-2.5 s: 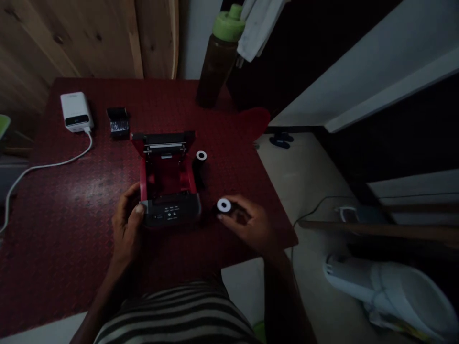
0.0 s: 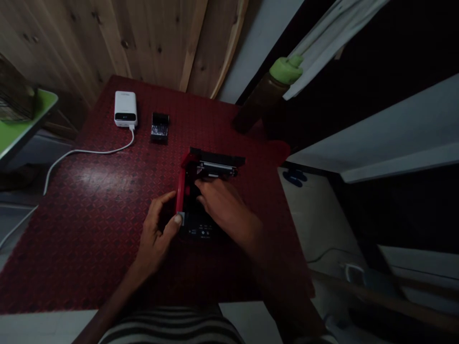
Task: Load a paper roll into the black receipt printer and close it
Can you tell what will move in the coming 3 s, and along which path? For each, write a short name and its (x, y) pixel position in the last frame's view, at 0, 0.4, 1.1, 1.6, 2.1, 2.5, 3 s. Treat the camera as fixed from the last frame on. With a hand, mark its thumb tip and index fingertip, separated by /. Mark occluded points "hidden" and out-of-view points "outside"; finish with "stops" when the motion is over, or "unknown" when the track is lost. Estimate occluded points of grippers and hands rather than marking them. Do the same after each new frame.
black paper roll with white end: (199, 195) (202, 196) (209, 200) hidden hidden hidden hidden
left hand: (178, 211)/(177, 193) (177, 211)/(176, 192) (198, 145)/(197, 147) (190, 197)/(177, 177) (189, 198)/(181, 179) (184, 209)/(179, 188) (182, 209)/(178, 186)
right hand: (204, 193)/(193, 192) (201, 205)/(190, 205) (221, 217)/(209, 215) (215, 222)/(203, 220) (216, 227)/(209, 216) (214, 243)/(238, 219) (216, 240)/(235, 216)

